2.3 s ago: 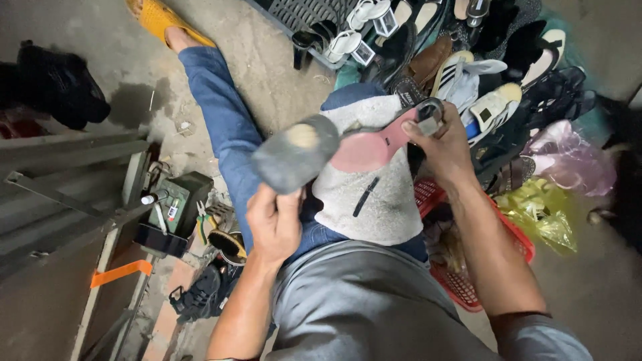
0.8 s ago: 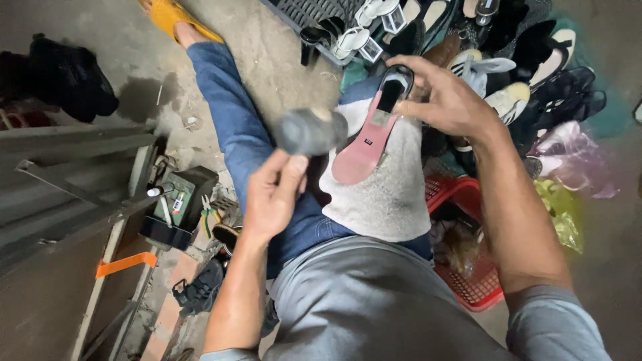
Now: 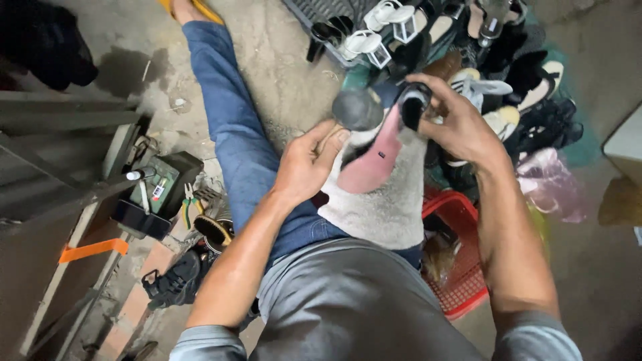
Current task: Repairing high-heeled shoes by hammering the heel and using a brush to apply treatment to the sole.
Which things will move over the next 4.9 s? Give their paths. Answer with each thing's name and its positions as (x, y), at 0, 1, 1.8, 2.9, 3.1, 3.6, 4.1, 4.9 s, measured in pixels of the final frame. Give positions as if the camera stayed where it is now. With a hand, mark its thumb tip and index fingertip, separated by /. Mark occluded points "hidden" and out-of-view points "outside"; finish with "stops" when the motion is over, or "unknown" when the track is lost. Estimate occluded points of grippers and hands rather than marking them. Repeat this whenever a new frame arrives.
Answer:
rubber mallet with wooden handle: (349, 118) (335, 97) (306, 150) (367, 160) (343, 152) (317, 163) (345, 121) (319, 94)
black high-heeled shoe with pink sole: (384, 145) (383, 149) (397, 143) (407, 113) (426, 114) (422, 144) (417, 143) (405, 152)
left hand: (340, 137)/(345, 134) (342, 127)/(350, 126) (303, 166)/(313, 174) (359, 175)/(358, 154) (339, 167)/(341, 153) (326, 176)/(322, 185) (339, 146)/(340, 155) (329, 118)/(336, 122)
right hand: (411, 128)/(411, 79) (408, 134)/(409, 84) (414, 162)/(434, 145) (412, 168)/(430, 136) (412, 151)/(449, 144) (416, 169)/(438, 141) (420, 171)/(431, 140) (416, 174)/(424, 146)

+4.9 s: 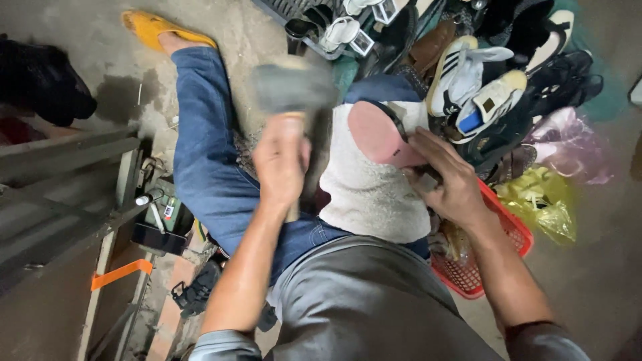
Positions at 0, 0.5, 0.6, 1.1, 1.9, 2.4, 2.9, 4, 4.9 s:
rubber mallet with wooden handle: (293, 105) (321, 105) (308, 107) (362, 157) (271, 135) (318, 108) (293, 118) stops
black high-heeled shoe with pink sole: (393, 146) (388, 144) (384, 144) (404, 147) (396, 127) (403, 112) (372, 118) (396, 124) (388, 130)
yellow wooden shoe brush: (224, 238) (224, 238) (224, 238) (224, 238) (224, 238) (224, 238) (224, 238) (212, 241) (315, 109)
left hand: (306, 128)/(316, 128) (313, 130)/(327, 126) (320, 136)/(330, 132) (354, 169)/(352, 141) (276, 139)/(274, 133) (310, 133)/(306, 123) (188, 197)/(183, 192) (226, 248)/(198, 251) (322, 144)/(313, 114)
right hand: (408, 168)/(411, 139) (405, 166)/(403, 137) (405, 169)/(400, 137) (409, 166)/(405, 132) (393, 150)/(405, 125) (399, 145)/(411, 119) (374, 144)/(383, 123) (399, 153)/(414, 133) (404, 164)/(402, 152)

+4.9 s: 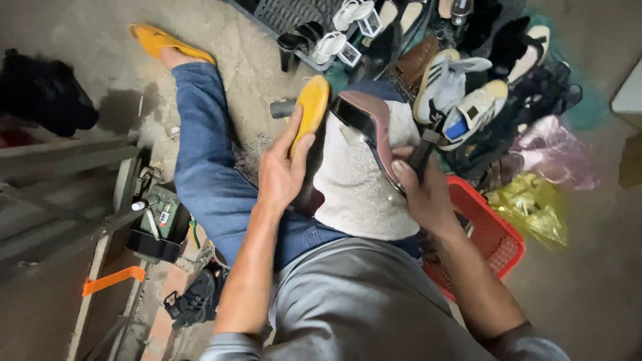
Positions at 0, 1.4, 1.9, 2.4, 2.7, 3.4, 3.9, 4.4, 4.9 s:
black high-heeled shoe with pink sole: (383, 135) (381, 157) (390, 144) (388, 145) (382, 147) (372, 135) (359, 122) (384, 126) (399, 137)
yellow wooden shoe brush: (310, 112) (351, 134) (332, 118) (348, 140) (343, 149) (355, 159) (361, 151) (369, 183) (363, 149)
left hand: (317, 147)/(307, 116) (345, 164)/(340, 134) (337, 149)/(331, 116) (343, 164)/(345, 134) (340, 175)/(341, 145) (346, 186)/(350, 159) (356, 184)/(360, 154) (354, 204)/(358, 177) (363, 177)/(360, 149)
right hand: (400, 169)/(397, 157) (417, 150)/(398, 177) (400, 182)/(423, 127) (392, 172)/(399, 159) (387, 175)/(396, 147) (379, 178)/(385, 140) (372, 169)/(381, 143) (385, 159)/(393, 136) (461, 146)/(402, 144)

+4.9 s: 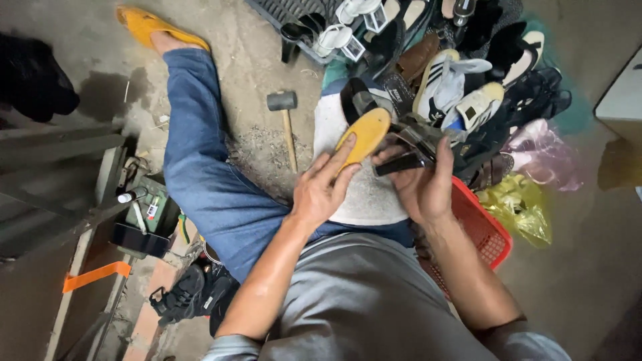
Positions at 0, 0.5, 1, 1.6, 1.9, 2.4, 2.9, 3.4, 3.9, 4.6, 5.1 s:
black high-heeled shoe with pink sole: (395, 127) (391, 124) (396, 125) (392, 124) (395, 126) (390, 150) (387, 151) (389, 152) (371, 163) (373, 157) (381, 161)
yellow wooden shoe brush: (360, 139) (323, 114) (367, 153) (373, 161) (364, 159) (336, 138) (341, 128) (353, 133) (356, 158) (331, 130) (340, 141)
left hand: (359, 169)/(356, 140) (327, 143)/(320, 115) (356, 176)/(356, 144) (370, 188)/(372, 162) (358, 187)/(360, 165) (328, 160)/(330, 133) (334, 152)/(338, 126) (338, 154)/(339, 140) (343, 186)/(345, 158) (327, 157)/(326, 130) (326, 165)/(327, 134)
right hand: (458, 137)/(398, 135) (456, 132)/(399, 133) (453, 124)/(383, 120) (441, 128)/(393, 124) (446, 139)/(399, 134) (411, 180)/(414, 138) (406, 183)/(412, 141) (402, 182)/(407, 141) (363, 208)/(388, 160) (384, 194)/(392, 161) (383, 204)/(387, 179)

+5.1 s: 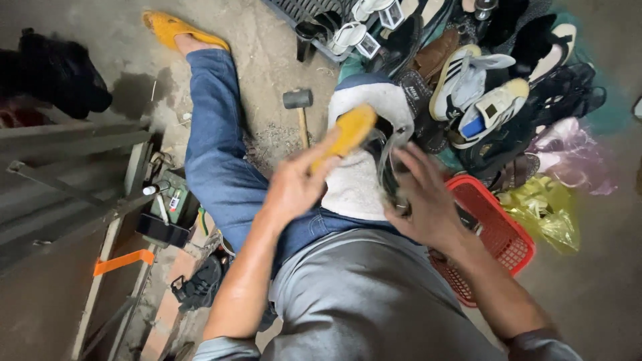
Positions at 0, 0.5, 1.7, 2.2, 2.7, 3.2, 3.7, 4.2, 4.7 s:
black high-heeled shoe with pink sole: (389, 155) (388, 161) (387, 133) (378, 118) (394, 110) (396, 107) (400, 109) (406, 137) (405, 141)
yellow wooden shoe brush: (346, 134) (360, 146) (332, 133) (373, 156) (352, 147) (364, 146) (391, 158) (355, 133) (342, 126)
left hand: (332, 158)/(333, 127) (344, 171)/(346, 150) (337, 165)/(331, 137) (367, 192)/(368, 165) (356, 182)/(355, 156) (358, 176)/(356, 149) (372, 181)/(375, 156) (356, 166)/(352, 136) (339, 155)/(340, 124)
right hand: (391, 199)/(395, 173) (392, 193)/(400, 180) (429, 133)/(380, 140) (414, 137)/(386, 137) (419, 134)/(391, 124) (423, 142)/(396, 135) (427, 139)/(399, 139) (436, 152)/(401, 160) (444, 155)/(430, 149)

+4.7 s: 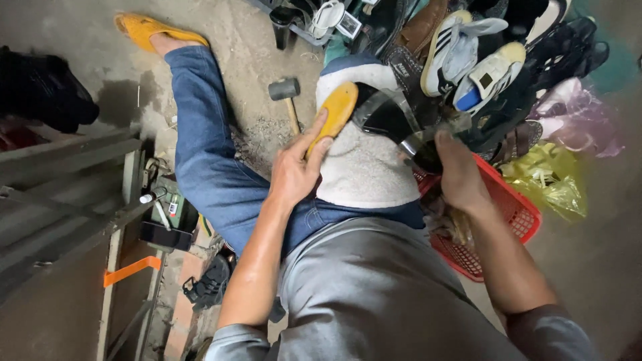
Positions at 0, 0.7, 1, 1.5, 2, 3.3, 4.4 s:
black high-heeled shoe with pink sole: (399, 125) (399, 132) (376, 123) (366, 146) (355, 127) (382, 122) (374, 122)
yellow wooden shoe brush: (333, 114) (366, 138) (361, 146) (344, 131) (289, 148) (347, 146) (361, 152)
left hand: (332, 144)/(331, 112) (355, 158)/(361, 134) (349, 171)/(355, 147) (341, 161)/(337, 131) (288, 179)/(282, 152) (345, 177)/(334, 144) (346, 180)/(349, 152)
right hand: (439, 136)/(425, 132) (447, 146)/(420, 131) (406, 167)/(399, 156) (340, 204)/(362, 169) (363, 170)/(373, 153) (389, 146)/(379, 105) (375, 165)/(389, 99)

